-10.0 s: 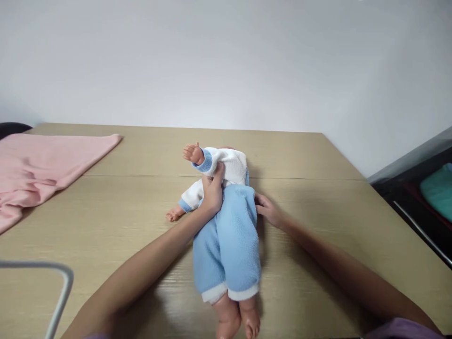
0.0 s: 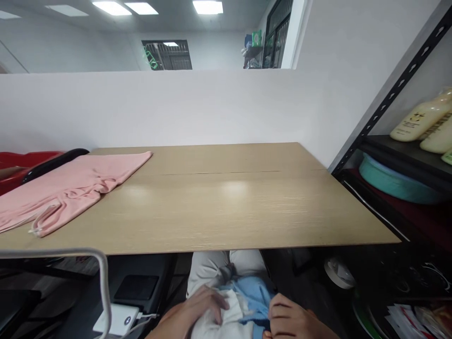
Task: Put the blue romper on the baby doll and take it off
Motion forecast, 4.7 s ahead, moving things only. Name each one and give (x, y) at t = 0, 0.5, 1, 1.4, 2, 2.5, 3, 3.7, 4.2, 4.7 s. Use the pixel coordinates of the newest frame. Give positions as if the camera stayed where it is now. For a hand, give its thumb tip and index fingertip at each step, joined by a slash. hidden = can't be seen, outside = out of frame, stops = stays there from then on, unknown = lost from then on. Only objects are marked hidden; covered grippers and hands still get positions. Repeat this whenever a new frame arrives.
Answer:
baby doll in white outfit: (226, 318) (225, 316) (222, 323) (216, 319) (214, 319) (216, 322) (217, 324) (222, 321) (228, 323) (227, 321)
blue elephant romper: hidden (262, 306) (269, 323) (266, 313) (262, 311) (268, 314) (267, 317) (287, 307) (352, 307) (357, 261)

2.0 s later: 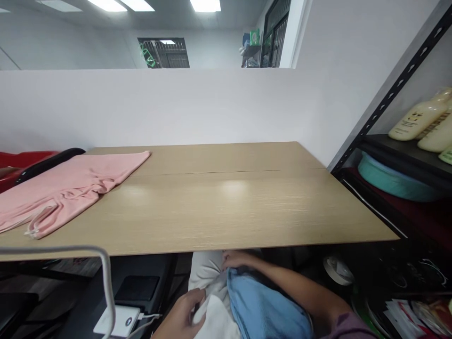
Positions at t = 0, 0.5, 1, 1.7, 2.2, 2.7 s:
baby doll in white outfit: (218, 318) (220, 321) (221, 323) (226, 319) (231, 321) (230, 320)
blue elephant romper: (265, 309) (271, 312) (270, 315) (289, 304) (353, 303) (358, 258)
left hand: (210, 316)/(210, 300) (207, 316)/(205, 294) (207, 308)/(205, 290) (208, 302)/(208, 291) (209, 295)/(209, 294) (211, 290)/(210, 298)
right hand: (220, 270)/(225, 268) (249, 262)/(250, 272) (285, 297)/(287, 300) (312, 278)/(318, 285) (390, 283)/(397, 285) (350, 267)/(356, 263)

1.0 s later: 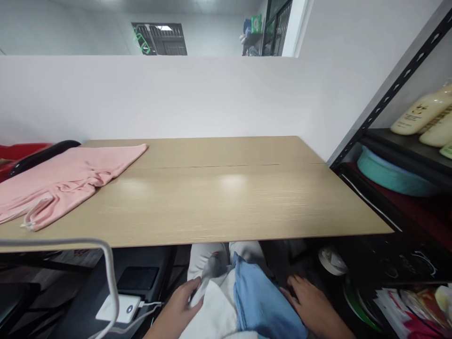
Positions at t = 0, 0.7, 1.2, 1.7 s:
baby doll in white outfit: (218, 311) (222, 307) (228, 309) (227, 308)
blue elephant romper: (265, 303) (284, 293) (344, 292) (352, 251)
left hand: (204, 298)/(203, 280) (205, 292)/(205, 281) (207, 286)/(206, 284) (208, 281)/(208, 288)
right hand: (280, 287)/(282, 289) (307, 269)/(311, 275) (381, 273)/(387, 275) (343, 258)/(349, 255)

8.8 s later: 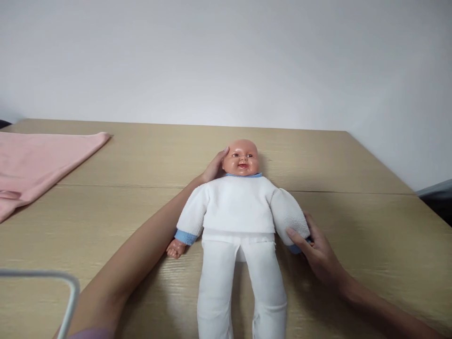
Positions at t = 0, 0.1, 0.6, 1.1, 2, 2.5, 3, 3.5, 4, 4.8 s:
left hand: (229, 147)/(247, 155) (229, 147)/(246, 155) (230, 148)/(246, 154) (232, 152)/(236, 147) (231, 152)/(230, 149) (234, 151)/(241, 155) unknown

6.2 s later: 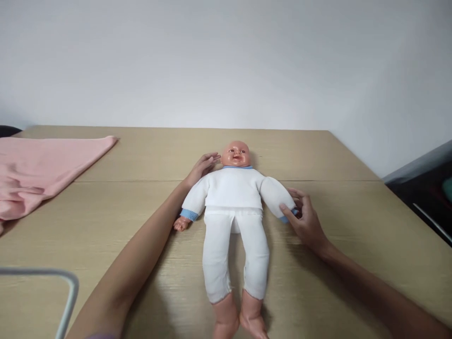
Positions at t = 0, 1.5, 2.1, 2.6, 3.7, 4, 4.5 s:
baby doll in white outfit: (234, 204) (237, 213) stops
blue elephant romper: hidden outside outside outside hidden outside (275, 264)
left hand: (214, 157)/(217, 155) outside (237, 335)/(232, 297) (234, 328)/(237, 295) unknown

